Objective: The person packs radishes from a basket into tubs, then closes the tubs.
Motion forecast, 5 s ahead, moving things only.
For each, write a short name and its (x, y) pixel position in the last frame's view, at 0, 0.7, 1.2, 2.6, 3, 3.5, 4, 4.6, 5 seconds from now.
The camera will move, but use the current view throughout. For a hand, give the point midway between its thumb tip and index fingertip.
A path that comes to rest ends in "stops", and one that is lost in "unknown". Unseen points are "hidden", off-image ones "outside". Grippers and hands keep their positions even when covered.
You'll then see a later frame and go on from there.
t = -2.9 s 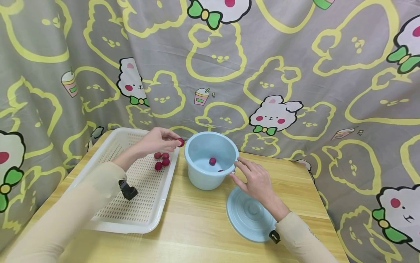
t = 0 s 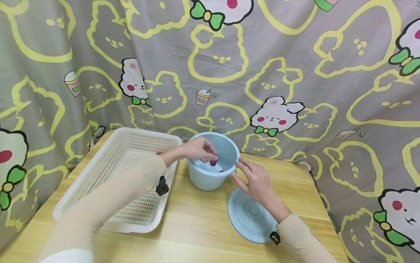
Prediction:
left hand: (216, 158) (200, 149) (180, 145) (158, 161) (157, 164) (158, 165) (160, 167) (160, 167) (157, 165)

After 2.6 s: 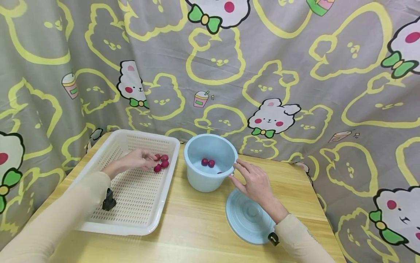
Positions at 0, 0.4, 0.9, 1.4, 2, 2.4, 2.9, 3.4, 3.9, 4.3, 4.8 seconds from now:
small red radish: (157, 168) (157, 168) (158, 167) (158, 167) (158, 167) (156, 165) (155, 158) (163, 152) (175, 147) (185, 145) (196, 146)
left hand: (156, 163) (155, 166) (156, 167) (158, 168) (158, 169) (155, 167) (153, 160) (163, 152) (174, 147) (184, 146) (195, 147)

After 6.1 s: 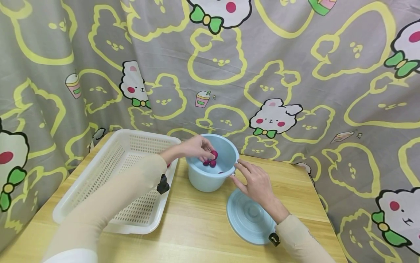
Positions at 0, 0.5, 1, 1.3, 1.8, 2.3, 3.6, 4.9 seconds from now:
small red radish: (214, 154) (214, 157) (213, 172) stops
left hand: (214, 156) (214, 158) (210, 152) (202, 148) (186, 140) (169, 137) (155, 151) (157, 157)

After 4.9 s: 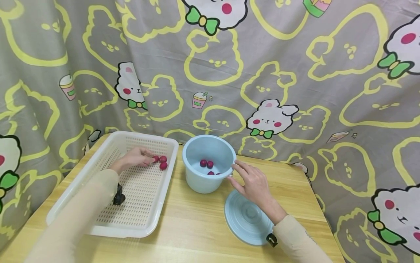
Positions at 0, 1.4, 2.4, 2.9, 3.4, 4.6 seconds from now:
small red radish: (156, 159) (153, 157) (157, 146) (165, 143) (179, 142) (200, 146)
left hand: (153, 159) (153, 158) (157, 147) (164, 143) (178, 143) (200, 146)

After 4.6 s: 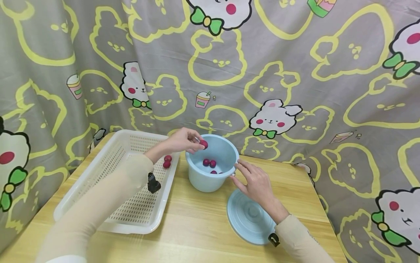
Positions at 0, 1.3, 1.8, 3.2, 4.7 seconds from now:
small red radish: (203, 145) (212, 156) hidden (207, 168) (207, 168)
left hand: (204, 145) (212, 158) (212, 156) (179, 140) (162, 159)

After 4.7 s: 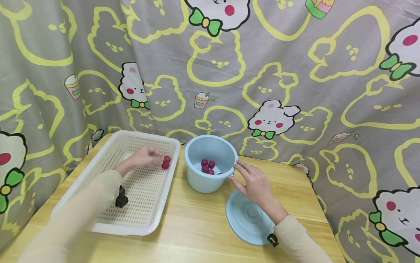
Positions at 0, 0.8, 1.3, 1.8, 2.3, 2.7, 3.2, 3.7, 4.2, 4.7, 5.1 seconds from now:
small red radish: (165, 165) (165, 166) (166, 165) (165, 165) (162, 157) (163, 150) (171, 144) (188, 143) (203, 145) (213, 155) (214, 160)
left hand: (161, 159) (163, 164) (164, 166) (164, 166) (160, 158) (161, 151) (169, 145) (186, 144) (201, 145) (211, 156) (213, 161)

